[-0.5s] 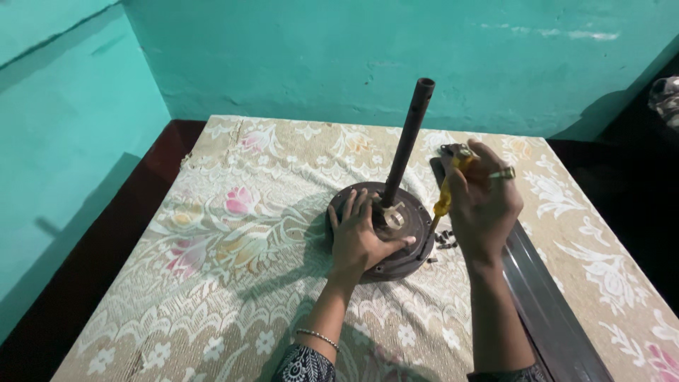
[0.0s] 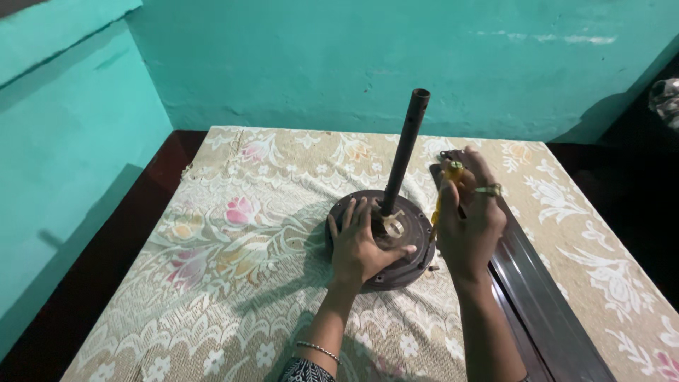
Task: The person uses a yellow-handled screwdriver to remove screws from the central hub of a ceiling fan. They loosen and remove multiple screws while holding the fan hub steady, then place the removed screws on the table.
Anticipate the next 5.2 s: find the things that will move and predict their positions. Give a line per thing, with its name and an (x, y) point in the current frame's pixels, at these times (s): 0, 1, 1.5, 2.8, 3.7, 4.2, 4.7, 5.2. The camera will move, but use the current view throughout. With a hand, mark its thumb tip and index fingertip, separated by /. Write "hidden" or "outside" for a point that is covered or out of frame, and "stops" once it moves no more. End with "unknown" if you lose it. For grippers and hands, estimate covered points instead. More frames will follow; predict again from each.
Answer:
yellow-handled screwdriver: (440, 206) (442, 195) (449, 192) (439, 193) (443, 187) (435, 191) (438, 192) (426, 188)
left hand: (412, 255)/(368, 199) (443, 206)/(441, 178) (454, 208)/(449, 172) (447, 203)/(443, 176) (445, 198)/(441, 187) (441, 206)/(434, 185) (441, 211)/(435, 189) (429, 200)/(419, 174)
right hand: (448, 182)/(469, 157) (451, 177)/(462, 151) (454, 183)/(475, 157) (438, 180)/(453, 149) (434, 182)/(458, 154) (422, 192)/(447, 152) (427, 187)/(451, 152) (449, 197)/(459, 168)

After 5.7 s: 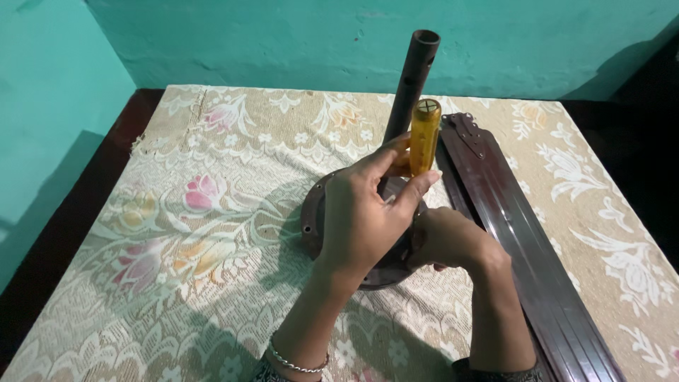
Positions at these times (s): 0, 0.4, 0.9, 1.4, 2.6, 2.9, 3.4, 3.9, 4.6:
yellow-handled screwdriver: (420, 167) (420, 167) (447, 183) (445, 179) (413, 178) (420, 188) (430, 176) (430, 183) (476, 155)
left hand: (431, 175)/(418, 134) (432, 176)/(419, 139) (460, 192)/(449, 156) (456, 188)/(446, 153) (403, 160)/(396, 167) (401, 166)/(397, 161) (398, 208)/(366, 183) (384, 217)/(331, 161) (428, 191)/(416, 170)
right hand: (411, 262)/(415, 252) (423, 252)/(429, 250) (450, 241)/(450, 239) (450, 219)/(448, 193) (404, 185)/(418, 183) (419, 205)/(425, 203) (418, 187)/(425, 188) (413, 190)/(413, 194) (460, 172)/(454, 163)

